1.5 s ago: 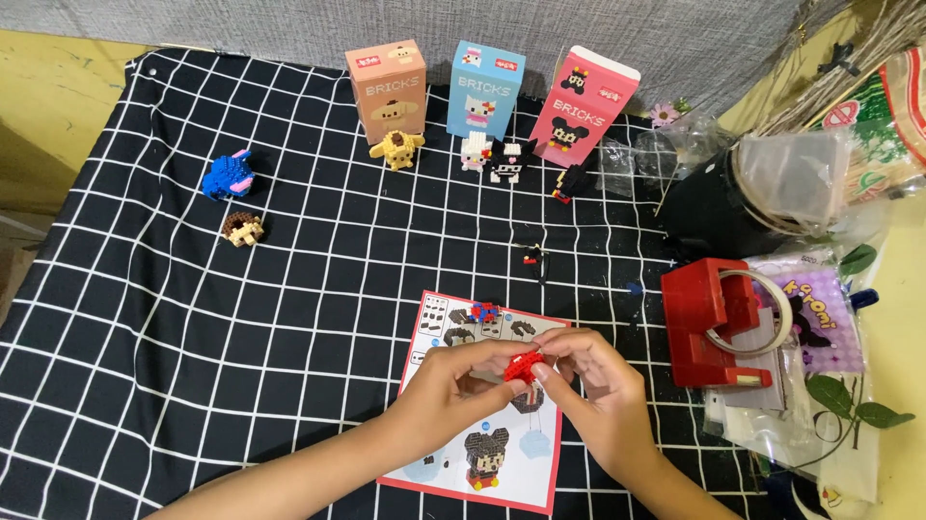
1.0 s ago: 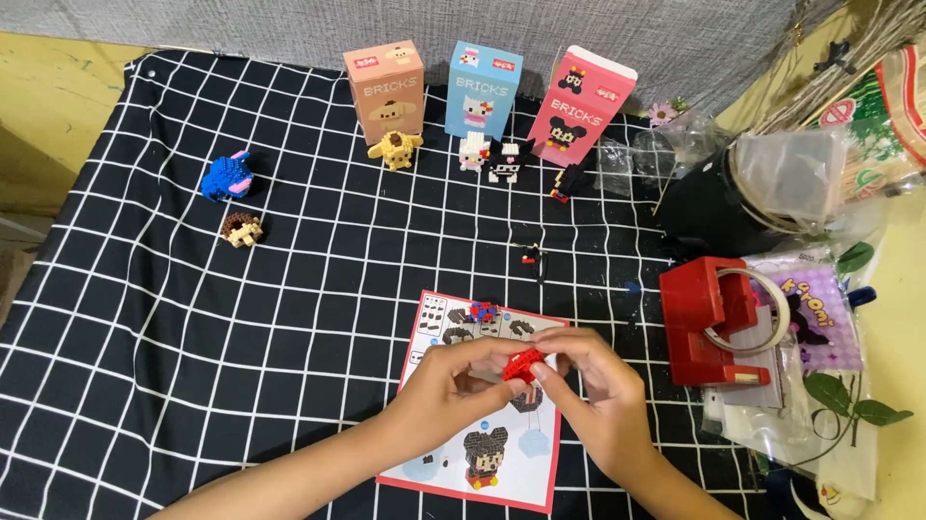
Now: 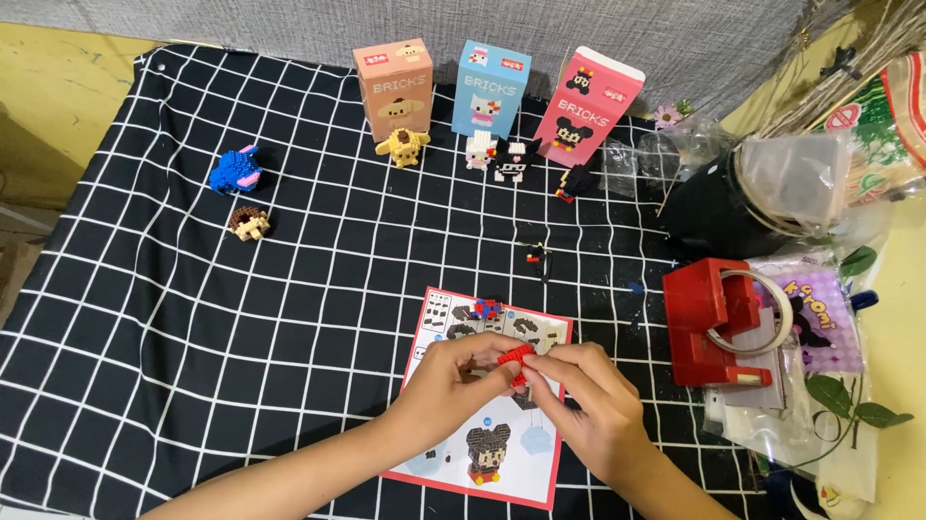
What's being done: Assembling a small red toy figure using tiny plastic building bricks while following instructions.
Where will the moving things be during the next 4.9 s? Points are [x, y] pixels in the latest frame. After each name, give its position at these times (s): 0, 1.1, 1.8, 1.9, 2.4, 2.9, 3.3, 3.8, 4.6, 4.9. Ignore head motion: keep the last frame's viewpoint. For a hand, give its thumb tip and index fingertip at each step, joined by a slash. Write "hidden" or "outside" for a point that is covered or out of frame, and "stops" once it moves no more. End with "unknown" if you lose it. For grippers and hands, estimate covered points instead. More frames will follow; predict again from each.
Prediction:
red brick cap assembly: [517, 361] [517, 363] [521, 367] [521, 367] [526, 362] [524, 363] [523, 364] [457, 269] [504, 336] [512, 346]
left hand: [521, 365]/[539, 359] [522, 369]/[538, 363] [518, 381]/[535, 337] [518, 381]/[535, 338] [516, 358]/[541, 333] [512, 353]/[538, 325] [511, 349]/[542, 330] [436, 269]/[459, 248] [500, 356]/[520, 306] [504, 361]/[503, 333]
right hand: [525, 376]/[529, 356] [531, 386]/[529, 371] [534, 375]/[528, 358] [534, 375]/[526, 356] [536, 364]/[529, 349] [545, 363]/[533, 346] [539, 363]/[530, 350] [511, 385]/[502, 353] [562, 365]/[558, 344] [577, 365]/[575, 355]

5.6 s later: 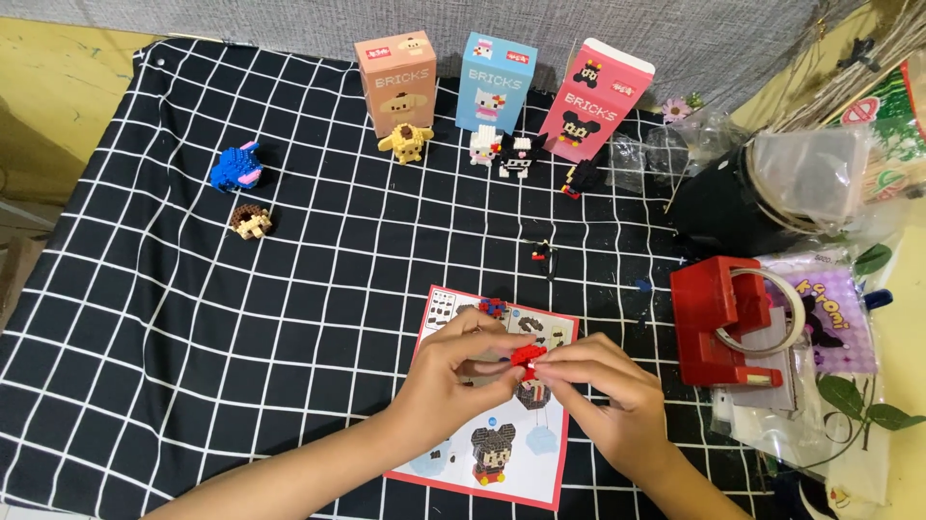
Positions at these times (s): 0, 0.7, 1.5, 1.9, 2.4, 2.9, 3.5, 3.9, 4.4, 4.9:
red brick cap assembly: [527, 357] [527, 355] [528, 353] [529, 354] [525, 358] [528, 344] [526, 359] [527, 387] [526, 407] [524, 395]
left hand: [519, 376]/[536, 339] [526, 372]/[534, 347] [525, 371]/[534, 346] [526, 373]/[536, 347] [529, 369]/[530, 348] [531, 353]/[527, 339] [530, 376]/[531, 348] [530, 406]/[536, 365] [514, 418]/[532, 388] [521, 409]/[514, 385]
right hand: [541, 383]/[535, 368] [535, 374]/[541, 366] [538, 375]/[548, 362] [541, 369]/[553, 356] [540, 369]/[533, 348] [540, 351]/[536, 331] [537, 381]/[538, 350] [545, 403]/[553, 384] [539, 420]/[545, 397] [530, 408]/[524, 382]

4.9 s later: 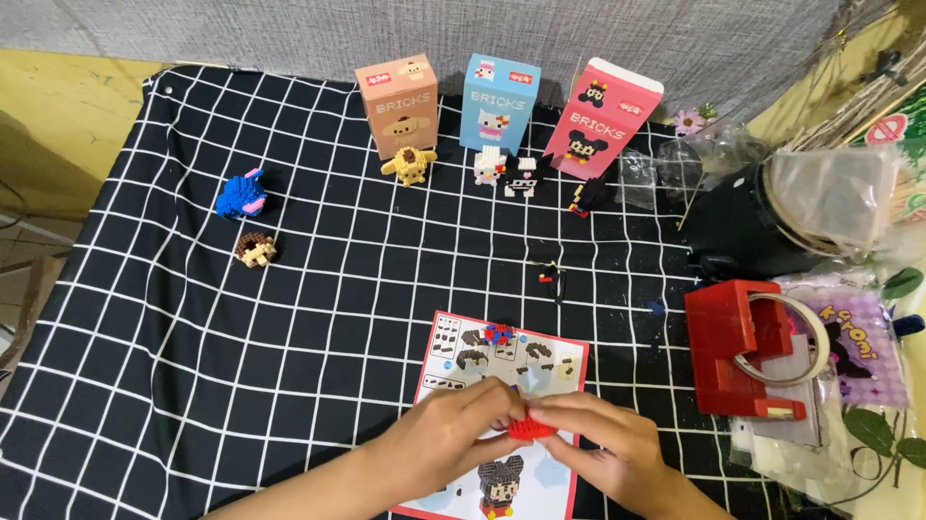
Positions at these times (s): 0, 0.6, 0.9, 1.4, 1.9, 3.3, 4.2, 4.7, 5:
red brick cap assembly: [530, 428] [547, 367] [541, 370] [549, 367] [579, 371] [541, 404] [551, 417] stops
brown and cream brick head: [256, 250] [256, 250] [269, 256] [468, 349] [508, 378] [535, 425] [547, 438] stops
left hand: [526, 443]/[518, 419] [298, 269]/[266, 220] [275, 276]/[273, 237] [477, 382]/[481, 334] [504, 405]/[512, 358] [526, 437]/[544, 385] [529, 463]/[543, 402] [523, 447]/[533, 419] [521, 449]/[531, 427]
right hand: [537, 439]/[530, 413] [557, 387]/[551, 369] [545, 399]/[548, 381] [549, 397]/[552, 358] [595, 380]/[576, 350] [560, 427]/[549, 391] [543, 456]/[553, 401] stops

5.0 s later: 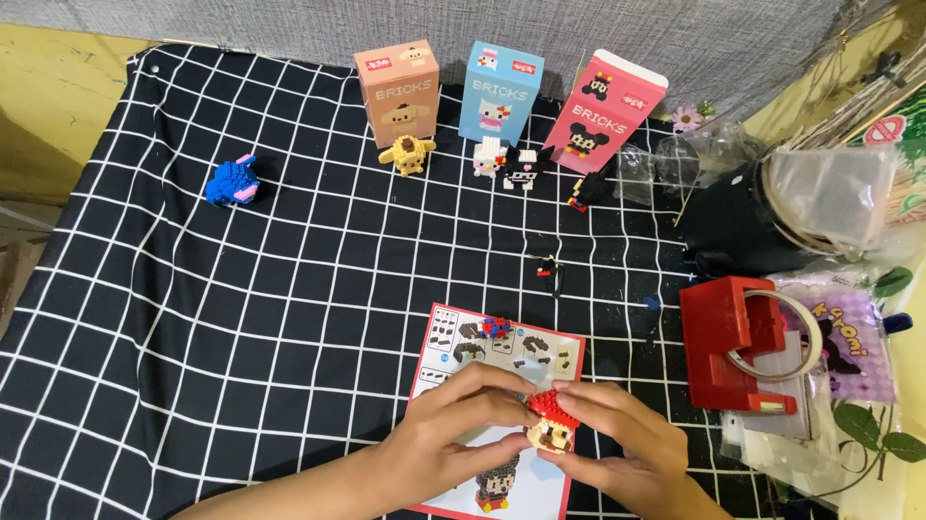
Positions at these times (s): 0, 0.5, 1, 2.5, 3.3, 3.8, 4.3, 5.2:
red brick cap assembly: [551, 409] [553, 414] [553, 415] [554, 417] [537, 416] [538, 421] [536, 425] [538, 417]
left hand: [524, 442]/[535, 420] [528, 458]/[533, 392] [534, 452]/[544, 398] [534, 456]/[545, 403] [536, 471]/[539, 393] [535, 478]/[541, 406] [536, 483]/[539, 411] [541, 478]/[531, 407]
right hand: [538, 452]/[558, 396] [544, 456]/[561, 404] [541, 458]/[553, 402] [543, 455]/[563, 397] [557, 448]/[547, 389] [556, 451]/[548, 393] [558, 455]/[551, 389] [551, 450]/[551, 401]

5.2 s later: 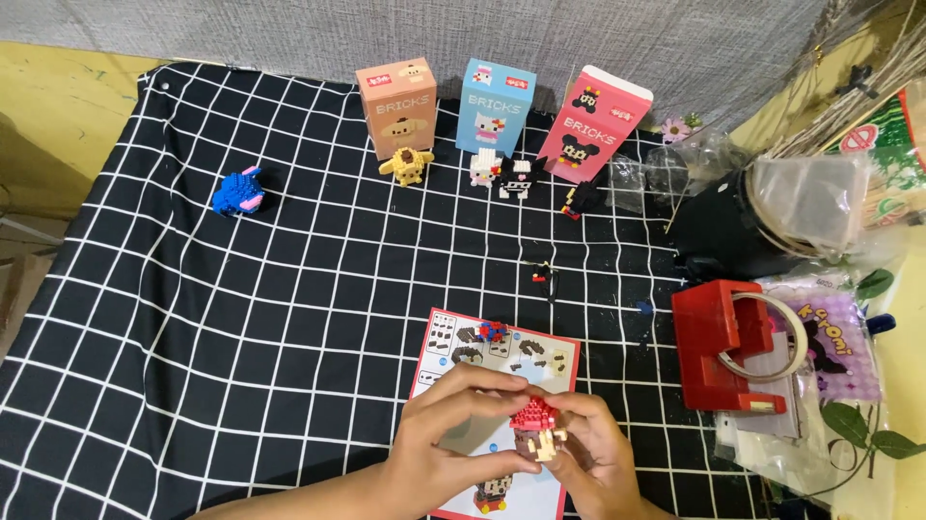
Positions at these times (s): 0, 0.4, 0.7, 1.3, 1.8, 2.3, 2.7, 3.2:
red brick cap assembly: [532, 416] [542, 424] [542, 425] [531, 409] [544, 430] [547, 439] [544, 433] [548, 446]
brown and cream brick head: [537, 443] [542, 452] [542, 453] [533, 436] [545, 461] [547, 470] [545, 462] [546, 474]
left hand: [534, 472]/[524, 403] [535, 482]/[533, 417] [537, 485]/[534, 422] [533, 463]/[536, 413] [536, 484]/[533, 438] [537, 489]/[539, 452] [537, 486]/[537, 440] [531, 488]/[540, 431]
right hand: [546, 449]/[546, 402] [548, 469]/[549, 404] [547, 468]/[553, 409] [543, 452]/[551, 385] [544, 474]/[556, 426] [540, 478]/[559, 449] [547, 474]/[557, 434] [534, 493]/[553, 424]

